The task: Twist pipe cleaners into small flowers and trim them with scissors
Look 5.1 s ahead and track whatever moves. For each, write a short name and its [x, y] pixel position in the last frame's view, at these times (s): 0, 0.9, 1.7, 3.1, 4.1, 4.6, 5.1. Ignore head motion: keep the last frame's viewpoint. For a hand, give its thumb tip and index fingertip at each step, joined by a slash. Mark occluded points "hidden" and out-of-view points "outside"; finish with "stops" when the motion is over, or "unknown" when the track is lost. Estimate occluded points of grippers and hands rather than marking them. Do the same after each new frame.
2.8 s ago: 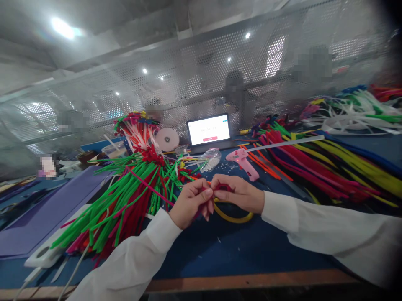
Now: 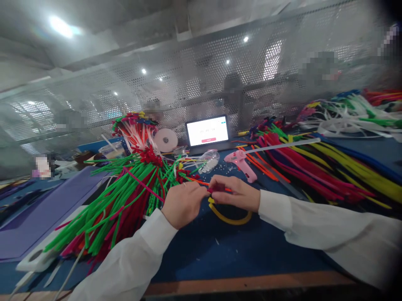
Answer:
left hand: [207, 195]/[208, 197] [209, 192]/[210, 203] [210, 189]/[213, 197] [223, 202]/[224, 203] [222, 199]/[220, 202] [216, 195]/[214, 200] [206, 193]/[214, 190]
right hand: [214, 195]/[214, 193] [218, 192]/[215, 196] [220, 175]/[220, 175] [219, 186]/[222, 193] [218, 190]/[218, 191] [216, 192]/[217, 194] [216, 189]/[215, 189]

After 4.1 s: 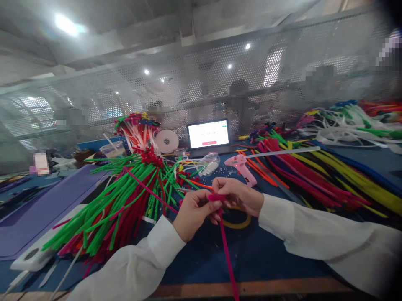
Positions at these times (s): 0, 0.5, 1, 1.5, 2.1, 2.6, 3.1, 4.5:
long magenta pipe cleaner: [217, 199] [212, 196] [214, 195] [213, 192] [216, 195] [215, 191] [214, 191] [208, 197]
left hand: [223, 203]/[221, 205] [217, 198]/[214, 203] [207, 196]/[215, 193] [209, 193]/[213, 187] [216, 197]/[216, 201] [215, 195]/[216, 201] [214, 197]/[214, 195] [217, 203]/[220, 198]
right hand: [219, 194]/[219, 194] [217, 195]/[217, 197] [217, 192]/[216, 192] [218, 191]/[215, 190] [224, 204]/[211, 191] [220, 193]/[215, 190] [216, 186]/[216, 186] [216, 197]/[207, 196]

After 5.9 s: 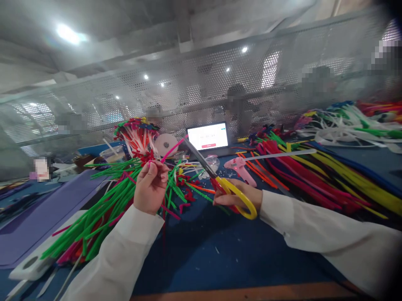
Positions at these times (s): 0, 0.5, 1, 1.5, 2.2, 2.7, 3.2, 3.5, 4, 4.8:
long magenta pipe cleaner: [161, 161] [173, 168] [177, 173] [174, 170] [171, 173] [172, 172] [176, 173] [198, 193] [210, 203] [206, 198]
scissors with yellow and red handles: [219, 183] [216, 195] [216, 197] [216, 197] [215, 199] [217, 193] [216, 206] [218, 211] stops
left hand: [155, 165]/[159, 165] [164, 170]/[170, 175] [173, 173]/[176, 181] [167, 172]/[175, 168] [174, 176]/[176, 178] [174, 176]/[177, 179] [174, 174]/[179, 178] [197, 193]/[201, 198] [209, 199]/[210, 210] [209, 200]/[211, 209]
right hand: [216, 199]/[217, 201] [217, 199]/[213, 215] [215, 201]/[215, 217] [218, 197]/[214, 213] [221, 201]/[213, 218] [217, 193]/[219, 215] [219, 213]/[228, 204] [214, 193]/[216, 199] [220, 210]/[218, 212] [217, 200]/[219, 206]

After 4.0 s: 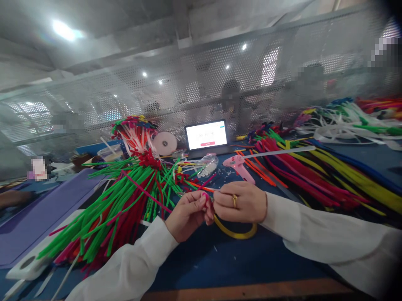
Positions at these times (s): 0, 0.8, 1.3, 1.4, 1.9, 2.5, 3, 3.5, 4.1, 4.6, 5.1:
long magenta pipe cleaner: [208, 201] [204, 196] [206, 188] [206, 189] [172, 163] hidden hidden hidden hidden hidden hidden
short magenta pipe cleaner piece: [209, 179] [209, 179] [209, 179] [209, 179] [209, 179] [209, 179] [209, 179] [202, 186] [206, 192] [204, 194] [207, 193]
left hand: [206, 197]/[208, 208] [207, 198]/[209, 207] [204, 193]/[208, 194] [205, 194]/[208, 194] [175, 171]/[175, 168] [196, 185]/[193, 185] [197, 189]/[196, 190] [199, 190]/[204, 187] [207, 200]/[211, 196] [204, 188]/[204, 195] [211, 196]/[211, 202]
right hand: [218, 208]/[215, 210] [214, 198]/[217, 204] [213, 194]/[212, 198] [212, 195]/[213, 199] [214, 186]/[214, 194] [214, 202]/[218, 201] [214, 200]/[217, 200] [218, 183]/[219, 185] [214, 178]/[218, 191] [213, 188]/[216, 192] [215, 183]/[217, 190]

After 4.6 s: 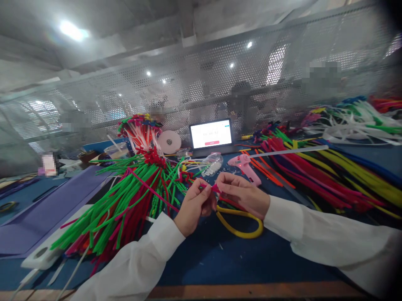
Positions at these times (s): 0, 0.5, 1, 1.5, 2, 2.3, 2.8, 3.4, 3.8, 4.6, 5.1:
left hand: [210, 186]/[210, 193] [218, 194]/[217, 200] [220, 195]/[217, 202] [217, 193]/[216, 201] [216, 192]/[217, 199] [218, 194]/[218, 200] [217, 193]/[219, 198] [216, 195]/[217, 200] [216, 194]/[218, 200] [211, 192]/[213, 197] [216, 192]/[216, 199]
right hand: [220, 186]/[223, 190] [222, 181]/[224, 189] [220, 181]/[222, 190] [220, 181]/[220, 191] [221, 181]/[221, 190] [220, 185]/[223, 193] [220, 186]/[222, 194] [222, 177]/[222, 188] [223, 176]/[223, 187] [221, 180]/[218, 186] [222, 180]/[224, 188]

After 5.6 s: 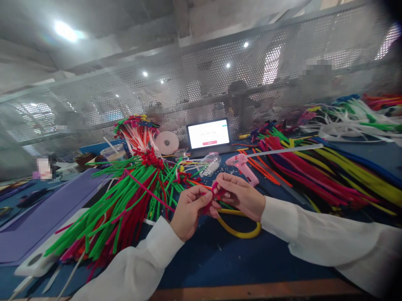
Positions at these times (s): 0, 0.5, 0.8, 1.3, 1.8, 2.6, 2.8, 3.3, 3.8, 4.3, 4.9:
short magenta pipe cleaner piece: [217, 191] [219, 194] [219, 193] [221, 199] [215, 207] [215, 199] [216, 200] [222, 193] [215, 199] [218, 205] [219, 189]
left hand: [213, 193]/[213, 199] [211, 202]/[217, 205] [207, 206]/[213, 206] [212, 202]/[213, 208] [215, 199]/[211, 208] [209, 203]/[213, 204] [213, 200]/[213, 207] [213, 202]/[213, 206] [209, 205]/[213, 204] [216, 202]/[212, 210] [219, 202]/[217, 209]
right hand: [220, 181]/[222, 189] [219, 177]/[219, 194] [213, 196]/[216, 201] [219, 204]/[216, 205] [221, 204]/[220, 207] [216, 195]/[215, 200] [218, 197]/[218, 200] [217, 195]/[217, 200] [214, 196]/[217, 201] [222, 202]/[223, 204] [217, 195]/[220, 193]

